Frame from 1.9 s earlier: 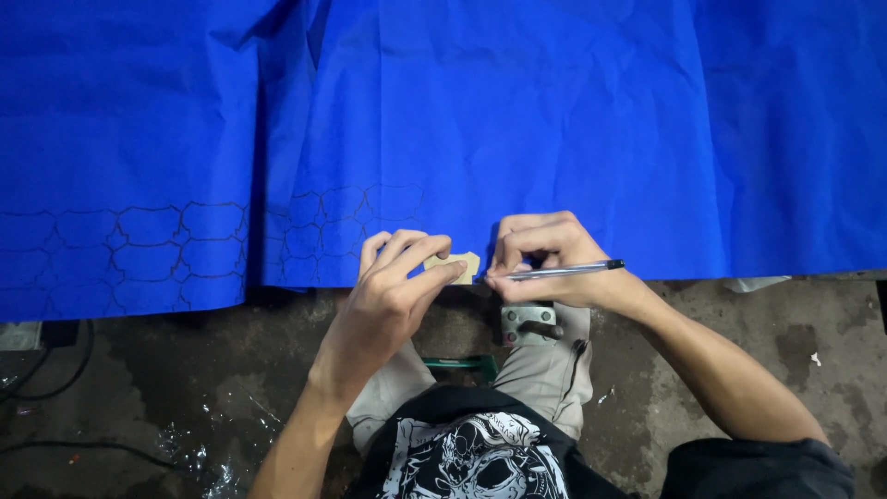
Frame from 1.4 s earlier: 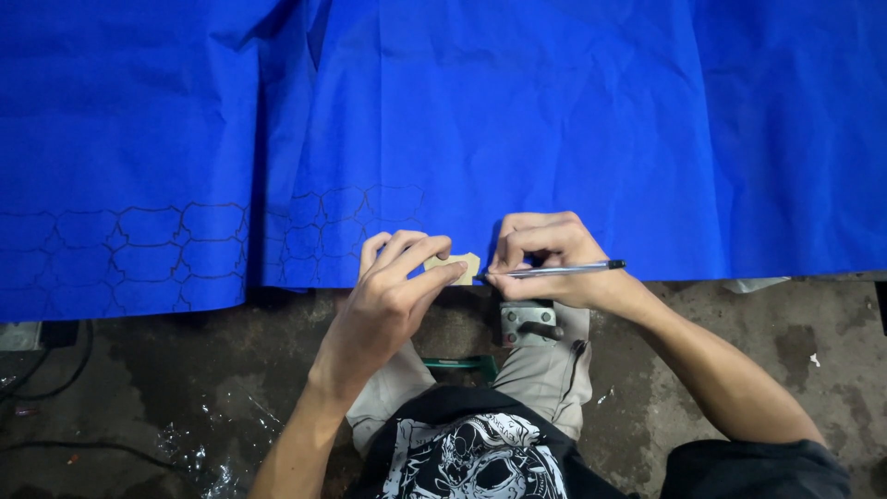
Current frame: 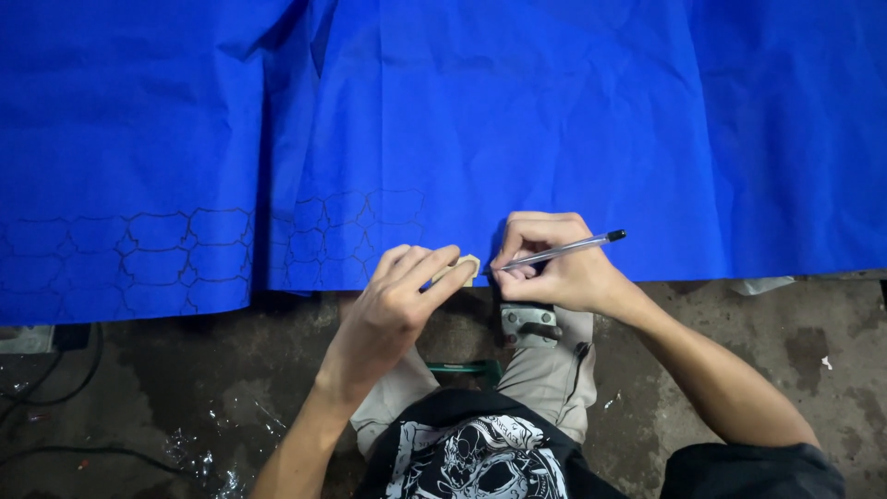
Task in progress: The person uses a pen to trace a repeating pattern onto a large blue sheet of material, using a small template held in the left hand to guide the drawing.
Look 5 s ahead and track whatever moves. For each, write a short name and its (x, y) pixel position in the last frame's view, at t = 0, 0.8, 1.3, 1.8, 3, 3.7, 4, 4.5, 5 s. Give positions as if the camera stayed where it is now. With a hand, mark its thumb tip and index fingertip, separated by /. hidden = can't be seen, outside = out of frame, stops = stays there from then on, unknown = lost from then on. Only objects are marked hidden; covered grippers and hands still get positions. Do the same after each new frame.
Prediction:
left hand: (450, 285)/(470, 267) (459, 285)/(470, 270) (462, 278)/(466, 265) (470, 272)/(467, 275) stops
right hand: (487, 273)/(498, 270) (482, 270)/(504, 276) (480, 272)/(507, 280) (484, 274)/(508, 280) (487, 266)/(513, 274) stops

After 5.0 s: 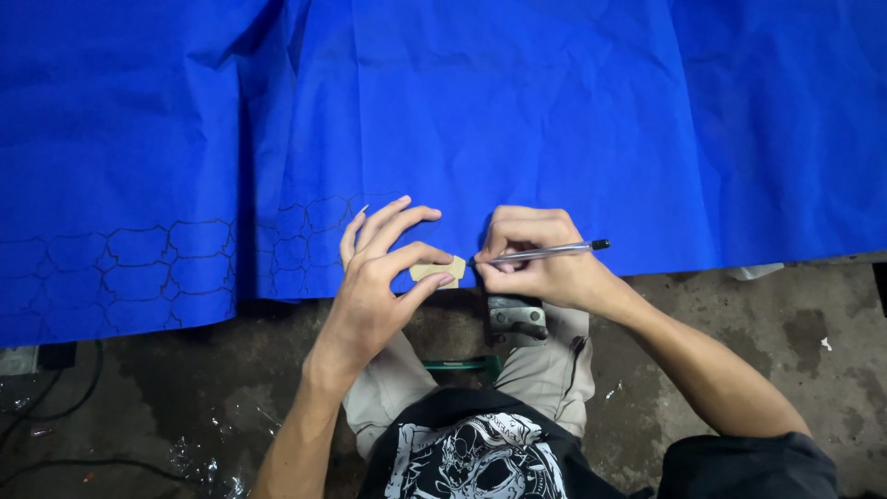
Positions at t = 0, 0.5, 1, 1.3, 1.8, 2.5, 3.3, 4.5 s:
clear ballpoint pen with black end: (541, 252) (548, 240) (535, 231) (530, 234) (547, 218) (543, 229) (531, 238) (532, 241)
right hand: (466, 264)/(497, 274) (474, 252)/(494, 255) (464, 252)/(479, 253) (461, 252)/(477, 255) (481, 234)/(490, 231) (471, 248)/(483, 242) (460, 250)/(482, 258) (459, 253)/(485, 260)

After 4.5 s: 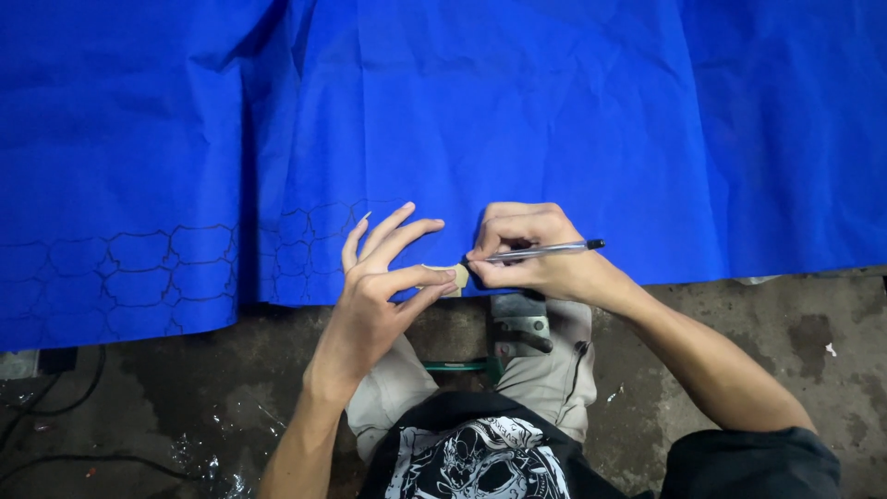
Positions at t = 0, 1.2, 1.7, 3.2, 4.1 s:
clear ballpoint pen with black end: (536, 252) (554, 257) (541, 249) (526, 263) (519, 264)
small tan cardboard template: (441, 280) (442, 282) (423, 282) (440, 280) (429, 278)
left hand: (457, 287)/(459, 280) (455, 287)/(456, 283) (440, 300)/(437, 280) (429, 295)/(428, 274) (423, 294)/(393, 237)
right hand: (462, 263)/(488, 271) (476, 268)/(500, 275) (472, 233)/(464, 232) (462, 263)/(459, 261) (457, 267)/(452, 258)

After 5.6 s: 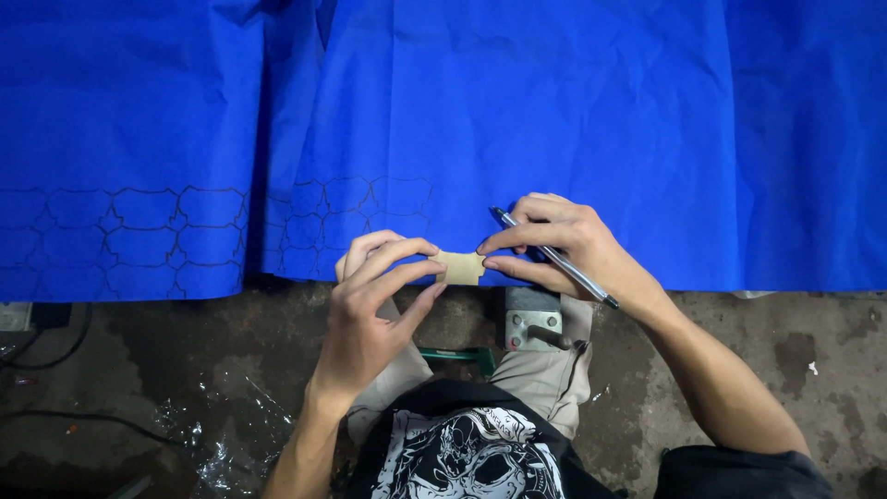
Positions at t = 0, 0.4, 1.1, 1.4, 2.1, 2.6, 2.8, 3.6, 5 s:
clear ballpoint pen with black end: (554, 258) (553, 257) (553, 257) (592, 210) (524, 211) (514, 214) (509, 217) (504, 228) (518, 225)
left hand: (443, 281)/(447, 271) (443, 281)/(444, 271) (445, 294)/(473, 282) (447, 297)/(472, 277) (438, 300)/(469, 276) (452, 303)/(467, 278) (448, 301)/(462, 281) (448, 304)/(463, 282) (479, 298)/(468, 276)
right hand: (483, 258)/(482, 251) (481, 260)/(480, 253) (484, 264)/(480, 254) (535, 184)/(515, 160) (464, 241)/(470, 238) (446, 242)/(454, 243) (443, 245)/(452, 244) (435, 257)/(454, 258) (452, 251)/(471, 253)

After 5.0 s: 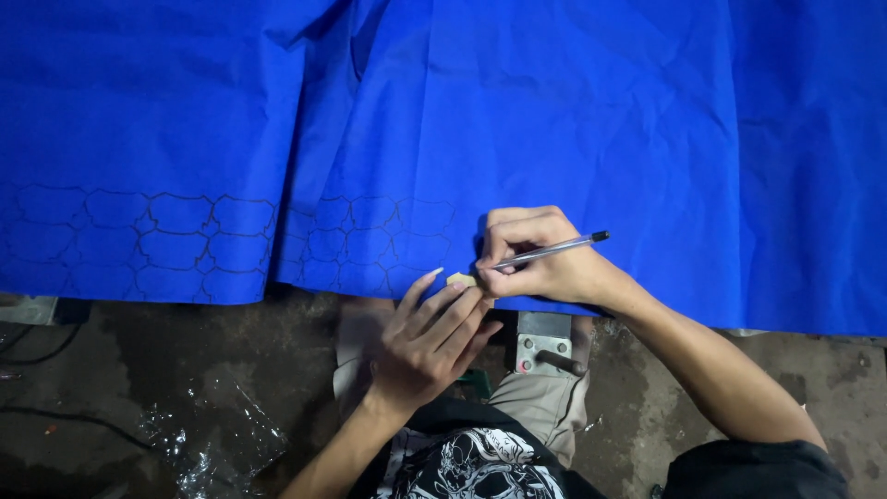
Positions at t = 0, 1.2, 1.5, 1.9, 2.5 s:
clear ballpoint pen with black end: (541, 252) (550, 236) (556, 241) (539, 235) (569, 242)
left hand: (499, 319)/(490, 298) (476, 318)/(490, 299) stops
right hand: (475, 272)/(495, 275) (495, 271)/(517, 271) (494, 274)/(518, 277) (482, 270)/(494, 276) (508, 269)/(535, 274)

